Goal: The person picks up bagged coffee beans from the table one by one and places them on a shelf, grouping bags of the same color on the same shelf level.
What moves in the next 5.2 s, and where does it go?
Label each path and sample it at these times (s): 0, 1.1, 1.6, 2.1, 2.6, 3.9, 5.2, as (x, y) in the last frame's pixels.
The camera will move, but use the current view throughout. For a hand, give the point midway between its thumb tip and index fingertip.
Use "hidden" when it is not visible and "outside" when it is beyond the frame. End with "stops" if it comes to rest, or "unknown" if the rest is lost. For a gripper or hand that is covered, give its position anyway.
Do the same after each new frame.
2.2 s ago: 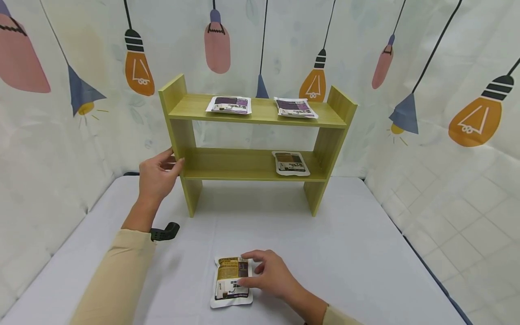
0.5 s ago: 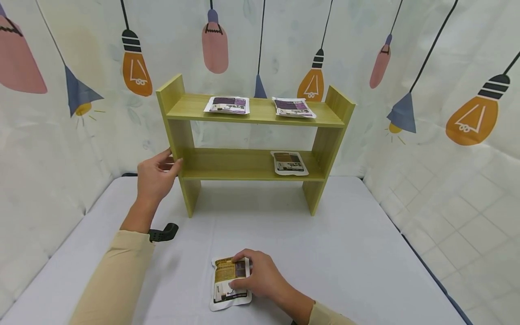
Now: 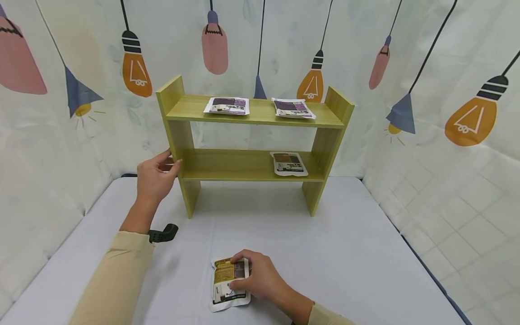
yellow-brown and white coffee bag: (231, 283) (230, 283) (228, 279) (228, 275) (228, 266) (230, 237) (228, 212)
right hand: (221, 280) (219, 279) (219, 276) (219, 271) (219, 262) (224, 233) (223, 207)

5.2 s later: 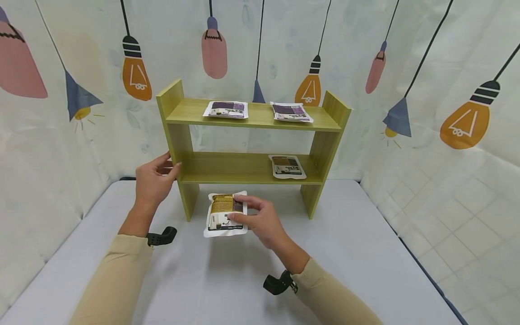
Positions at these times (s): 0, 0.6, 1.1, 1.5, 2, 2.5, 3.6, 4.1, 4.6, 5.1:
yellow-brown and white coffee bag: (227, 214) (225, 201) (224, 194) (224, 191) (224, 188) (225, 185) (225, 181) (225, 178) (225, 174) (226, 171)
right hand: (222, 209) (221, 196) (220, 190) (219, 187) (218, 184) (218, 184) (217, 186) (218, 183) (218, 180) (217, 178)

